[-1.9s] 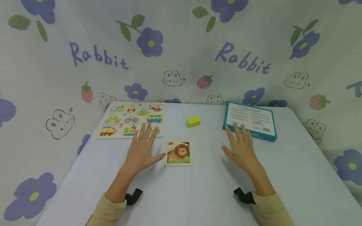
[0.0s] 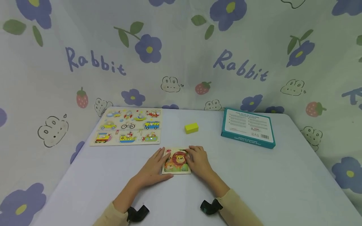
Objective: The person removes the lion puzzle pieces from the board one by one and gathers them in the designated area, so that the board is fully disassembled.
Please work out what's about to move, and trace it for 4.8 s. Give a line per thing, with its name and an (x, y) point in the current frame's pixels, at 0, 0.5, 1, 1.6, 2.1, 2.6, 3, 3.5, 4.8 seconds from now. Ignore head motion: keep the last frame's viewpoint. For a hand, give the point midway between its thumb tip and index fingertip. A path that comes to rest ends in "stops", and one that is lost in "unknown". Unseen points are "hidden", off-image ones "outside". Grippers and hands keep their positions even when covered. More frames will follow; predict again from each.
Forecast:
dark-cornered lion puzzle piece: (184, 151) (184, 151) (185, 151) (183, 150) (183, 150) (186, 149) (197, 147) (208, 144) (216, 147)
right hand: (182, 155) (182, 155) (182, 154) (182, 154) (182, 153) (185, 149) (196, 146) (209, 143) (216, 146)

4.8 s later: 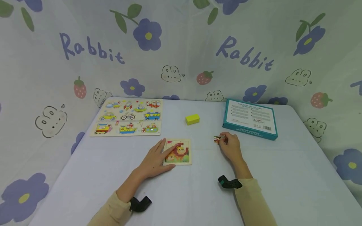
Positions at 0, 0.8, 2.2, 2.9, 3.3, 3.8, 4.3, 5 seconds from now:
right hand: (218, 138) (214, 139) (192, 143) (180, 149) (179, 149) (178, 150) (177, 150) (172, 151)

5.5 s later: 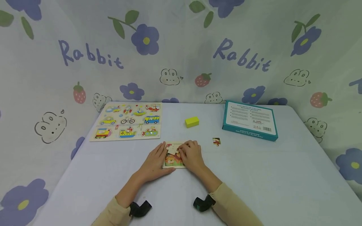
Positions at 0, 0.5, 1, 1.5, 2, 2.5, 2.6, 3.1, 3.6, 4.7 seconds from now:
puzzle piece with lion's mane top: (173, 149) (173, 148) (174, 146) (179, 142) (186, 140) (201, 138) (203, 139) (207, 140) stops
right hand: (175, 151) (173, 152) (175, 149) (180, 145) (188, 142) (203, 140) (205, 141) (210, 141) (210, 140) (206, 141)

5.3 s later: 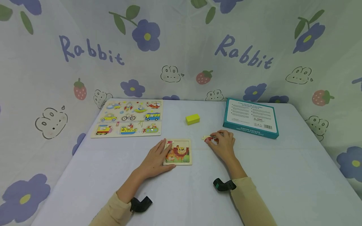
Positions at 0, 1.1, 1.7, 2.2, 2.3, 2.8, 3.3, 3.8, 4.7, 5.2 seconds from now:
left hand: (170, 156) (168, 155) (168, 155) (167, 154) (167, 154) (167, 154) (166, 153) (163, 148) stops
right hand: (206, 139) (205, 139) (185, 149) (174, 153) (173, 153) (171, 148) stops

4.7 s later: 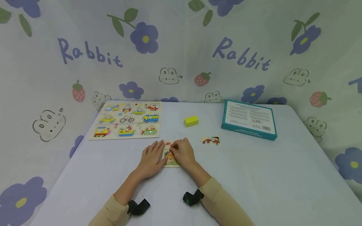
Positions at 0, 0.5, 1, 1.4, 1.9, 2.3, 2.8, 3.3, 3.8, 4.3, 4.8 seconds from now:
pale puzzle piece with red mark: (169, 145) (168, 145) (167, 145) (167, 145) (168, 146) (168, 146) (166, 146) (173, 143) (189, 138) (201, 136) (197, 138)
right hand: (166, 150) (167, 149) (165, 150) (165, 149) (165, 150) (166, 150) (164, 151) (172, 148) (189, 142) (202, 139) (197, 142)

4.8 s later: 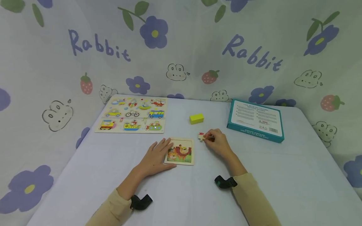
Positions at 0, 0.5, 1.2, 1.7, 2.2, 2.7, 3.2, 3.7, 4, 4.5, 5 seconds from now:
puzzle piece with lion's cheek: (188, 151) (188, 151) (188, 151) (188, 151) (187, 151) (187, 151) (187, 150) (187, 148) (192, 143) (206, 142) (219, 143)
right hand: (202, 140) (200, 141) (199, 141) (188, 149) (184, 154) (184, 154) (184, 153) (187, 148) (191, 143) (205, 141) (218, 144)

